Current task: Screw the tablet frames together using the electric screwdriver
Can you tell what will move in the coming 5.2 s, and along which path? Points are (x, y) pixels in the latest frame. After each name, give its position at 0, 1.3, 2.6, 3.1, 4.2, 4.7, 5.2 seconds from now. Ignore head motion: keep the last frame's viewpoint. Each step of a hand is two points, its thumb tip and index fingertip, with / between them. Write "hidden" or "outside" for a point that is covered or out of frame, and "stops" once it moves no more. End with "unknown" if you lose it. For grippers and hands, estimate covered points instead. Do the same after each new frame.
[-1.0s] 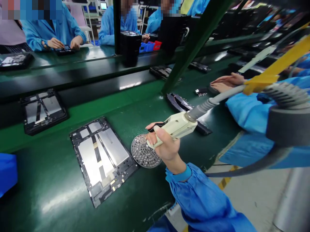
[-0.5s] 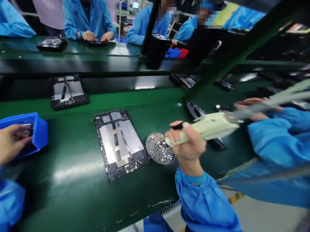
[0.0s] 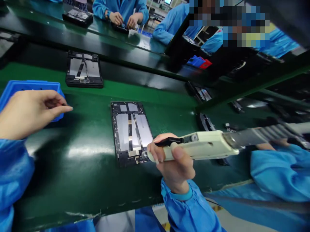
cream electric screwdriver: (194, 146) (228, 139) (234, 132) (170, 85) (123, 76) (151, 83) (211, 138)
open black tablet frame: (132, 132) (132, 132) (132, 132) (132, 132) (132, 132) (128, 124) (126, 117)
small thin metal bracket: hidden (147, 129) (114, 101) (116, 104) (114, 104) hidden hidden
right hand: (176, 146)/(158, 143) (212, 131)/(195, 130) (227, 126)/(200, 122) (154, 77)/(140, 87) (108, 68)/(110, 81) (134, 63)/(115, 83) (217, 157)/(180, 146)

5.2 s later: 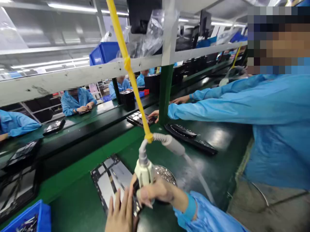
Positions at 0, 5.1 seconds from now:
cream electric screwdriver: (144, 177) (160, 170)
left hand: (130, 213)/(133, 194) (73, 218)/(73, 208)
right hand: (140, 198)/(139, 196) (148, 174)/(147, 176)

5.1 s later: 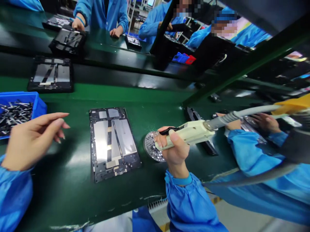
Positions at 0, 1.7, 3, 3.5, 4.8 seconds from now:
cream electric screwdriver: (186, 135) hidden (199, 136) (145, 94) (85, 83)
small thin metal bracket: hidden (128, 143) (96, 106) (94, 111) (92, 112)
left hand: (67, 123)/(68, 116) (123, 144)/(125, 146) (97, 108)/(94, 110) (92, 111)/(91, 113) (92, 112)/(91, 114)

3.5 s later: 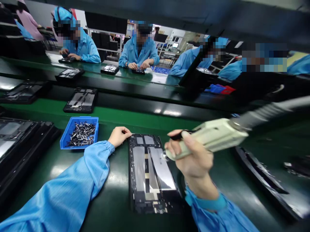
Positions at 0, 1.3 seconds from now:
cream electric screwdriver: (206, 139) (140, 116)
right hand: (182, 132)/(170, 135) (130, 111)/(132, 120)

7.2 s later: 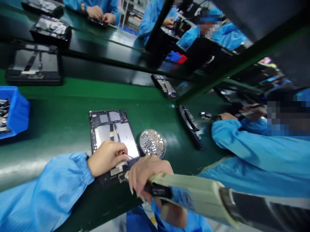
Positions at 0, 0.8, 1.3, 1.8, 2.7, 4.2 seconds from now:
cream electric screwdriver: (186, 193) (200, 136) (197, 136) (159, 117) (97, 85) (195, 128)
open black tablet frame: (112, 142) (112, 142) (112, 142) (112, 142) (112, 142) (103, 104)
small thin metal bracket: (129, 157) (112, 122) (99, 108) (95, 113) (97, 114) hidden
left hand: (128, 157)/(125, 158) (111, 122)/(107, 123) (97, 107)/(93, 108) (92, 112)/(91, 115) (92, 116)/(95, 117) (104, 125)/(110, 114)
right hand: (154, 188)/(141, 200) (185, 131)/(172, 131) (183, 130)/(170, 133) unknown

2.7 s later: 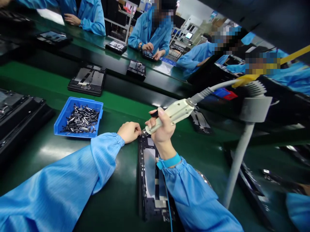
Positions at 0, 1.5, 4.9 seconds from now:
cream electric screwdriver: (170, 116) (296, 201) (290, 224)
open black tablet frame: (154, 177) (153, 126) hidden
left hand: (138, 133)/(140, 134) (145, 143)/(151, 134) (100, 114)/(81, 116)
right hand: (159, 107)/(152, 114) (268, 184)/(245, 176) (265, 221)/(217, 195)

